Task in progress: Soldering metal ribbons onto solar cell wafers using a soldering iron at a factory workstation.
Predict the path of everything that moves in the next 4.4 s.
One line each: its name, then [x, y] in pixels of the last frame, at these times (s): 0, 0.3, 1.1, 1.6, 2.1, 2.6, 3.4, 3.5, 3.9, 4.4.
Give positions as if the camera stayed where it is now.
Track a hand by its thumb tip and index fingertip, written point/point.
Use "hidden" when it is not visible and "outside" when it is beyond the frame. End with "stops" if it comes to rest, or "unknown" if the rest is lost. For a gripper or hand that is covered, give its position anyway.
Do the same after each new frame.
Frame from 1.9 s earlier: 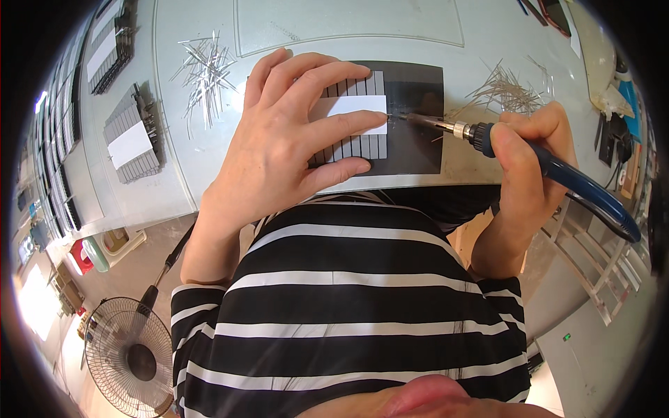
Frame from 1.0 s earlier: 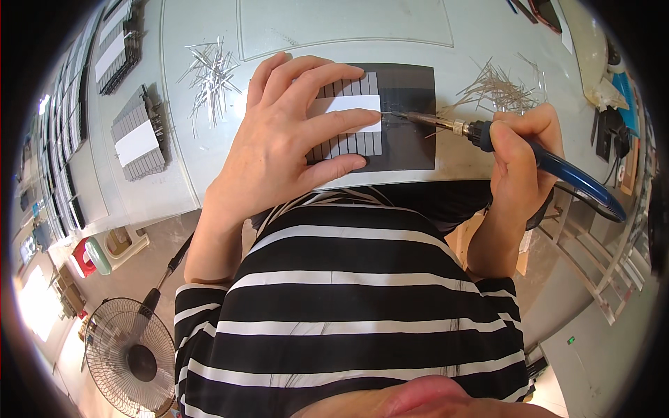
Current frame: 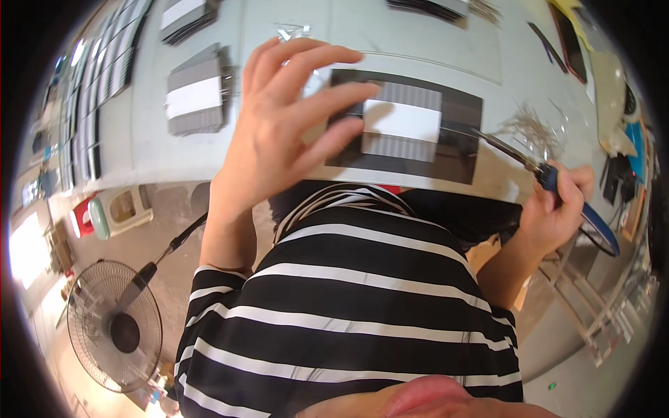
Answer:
blue-handled soldering iron: [550, 179] [534, 164] [513, 155] [494, 151] [489, 145] [472, 141] [458, 140] [452, 141] [444, 135] [532, 161]
thin metal ribbon: hidden hidden [359, 118] [361, 120] [359, 120] [362, 121] [363, 122] [362, 122] [344, 119] hidden
left hand: [344, 127]/[364, 91] [314, 116]/[316, 90] [352, 177]/[340, 120] [359, 179]/[342, 123] [357, 175]/[333, 123] [361, 177]/[340, 123] [365, 182]/[349, 121] [363, 182]/[348, 118] [338, 161]/[320, 94] [396, 185]/[418, 89]
right hand: [563, 167]/[561, 185] [548, 153]/[550, 170] [529, 140]/[534, 158] [503, 137]/[519, 151] [497, 131]/[511, 141] [479, 129]/[495, 135] [460, 130]/[484, 137] [455, 132]/[482, 140] [438, 126]/[465, 134] [551, 160]/[546, 166]

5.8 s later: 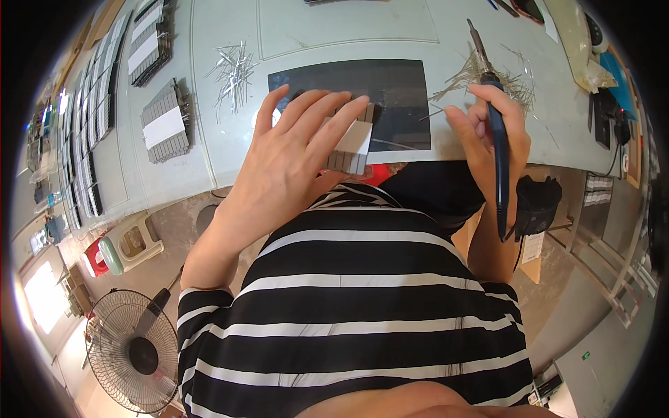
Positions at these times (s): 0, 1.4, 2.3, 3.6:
blue-handled soldering iron: [494, 108] [474, 106] [478, 107] [504, 139]
solar cell with white-banded gray back: [332, 134] outside [279, 110] hidden
solar cell with white-banded gray back: [164, 127] [164, 127] [269, 111] [349, 113]
thin metal ribbon: [432, 114] [443, 105] [416, 106] [410, 109]
left hand: [333, 178]/[368, 102] [176, 141]/[180, 70] [273, 155]/[279, 85] [349, 160]/[364, 111]
right hand: [450, 109]/[471, 86] [443, 110]/[455, 91] [446, 107]/[461, 87] [494, 136]/[518, 128]

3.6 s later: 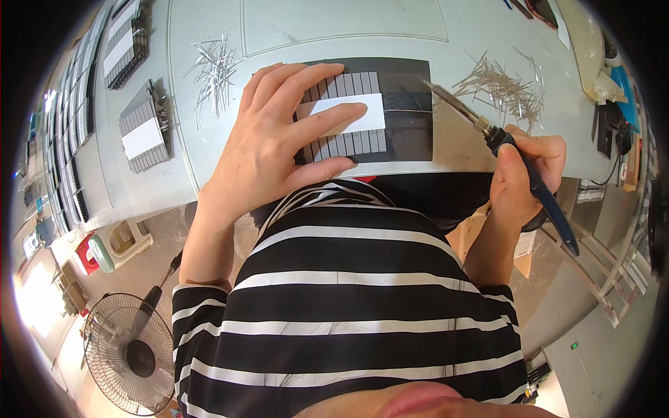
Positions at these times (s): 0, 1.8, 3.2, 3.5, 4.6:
blue-handled soldering iron: [508, 149] [495, 138] [526, 134] [517, 133] [479, 131]
solar cell with white-banded gray back: [342, 115] [360, 115] stops
thin metal ribbon: hidden hidden hidden [301, 111] [276, 99]
left hand: [341, 162]/[358, 111] [338, 157]/[360, 110] [295, 151]/[289, 111] [285, 144]/[275, 100] [302, 171]/[283, 113]
right hand: [497, 145]/[523, 139] [497, 132]/[509, 132] [531, 120]/[534, 135] [531, 120]/[532, 135] [484, 114]/[495, 122]

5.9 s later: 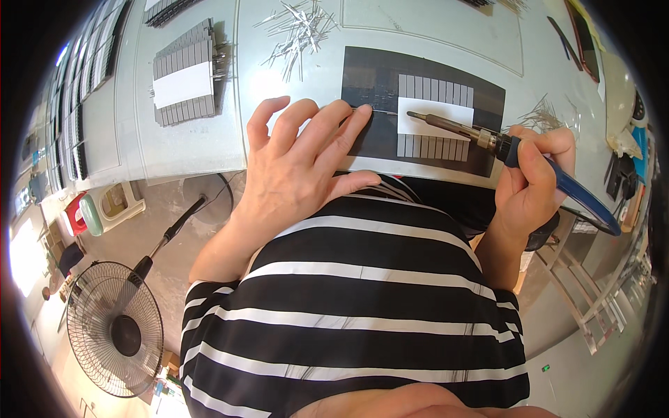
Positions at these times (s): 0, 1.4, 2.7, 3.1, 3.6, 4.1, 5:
blue-handled soldering iron: [513, 152] [501, 149] hidden [487, 144] [483, 156] [484, 148] [540, 160]
left hand: [373, 175]/[361, 113] [371, 181]/[371, 120] [379, 180]/[377, 120] [380, 180]/[378, 119] [372, 187]/[362, 127] [331, 136]/[314, 93] [414, 163]/[451, 86]
right hand: [522, 143]/[532, 149] [511, 136]/[515, 142] unknown

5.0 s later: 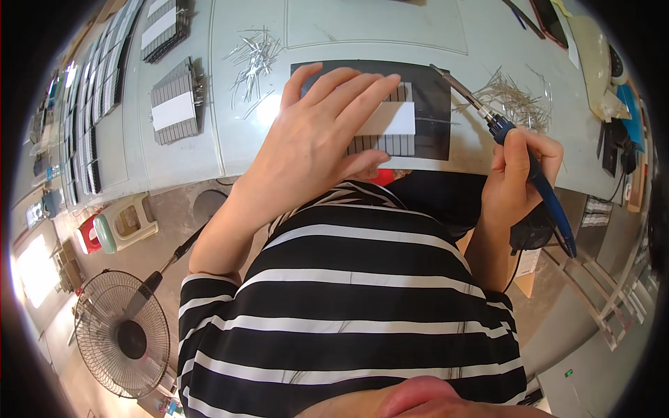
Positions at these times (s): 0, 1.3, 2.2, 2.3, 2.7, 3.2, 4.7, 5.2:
blue-handled soldering iron: [508, 136] [523, 136] [481, 123] [468, 120] [449, 119] [449, 122] [506, 123] [507, 123]
solar cell with white-banded gray back: [375, 118] [373, 116] [376, 112] [376, 112] [382, 115] [379, 115] [321, 47] [329, 46]
thin metal ribbon: [437, 121] [436, 122] [433, 118] hidden hidden hidden [371, 2] [381, 1]
left hand: [381, 162]/[398, 80] [359, 160]/[406, 87] [360, 180]/[364, 124] [365, 179]/[367, 129] [368, 178]/[377, 132] [352, 178]/[352, 126] [290, 22]/[312, 30] [292, 14]/[321, 25]
right hand: [509, 132]/[518, 134] [531, 157]/[531, 116] [433, 125]/[456, 107] [418, 127]/[443, 105] [403, 130]/[424, 105] [405, 130]/[426, 105] [483, 124]/[494, 106] [485, 125]/[492, 106]

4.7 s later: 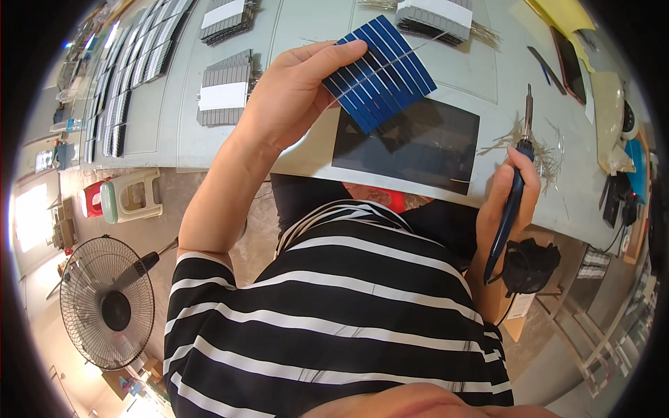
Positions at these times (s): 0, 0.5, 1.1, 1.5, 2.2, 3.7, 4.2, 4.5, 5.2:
blue-handled soldering iron: [522, 167] [522, 167] [520, 168] [512, 175] [509, 174] [509, 174] [510, 174] [510, 174] [516, 174]
solar cell with white-banded gray back: [378, 73] [386, 72] [384, 10] [439, 6] [439, 18] [438, 18] [438, 16] [435, 14] [436, 8]
left hand: [360, 43]/[371, 55] [363, 37]/[381, 53] [378, 18]/outside [439, 13]/[452, 3] [422, 41]/[467, 10] [416, 37]/[471, 10] [419, 34]/[468, 2] [424, 34]/outside [261, 78]/[303, 12]
right hand: [501, 166]/[513, 151] [503, 167]/[511, 152] [498, 171]/[507, 154] [485, 172]/[501, 160] [479, 172]/[498, 157] [480, 173]/[499, 159] unknown

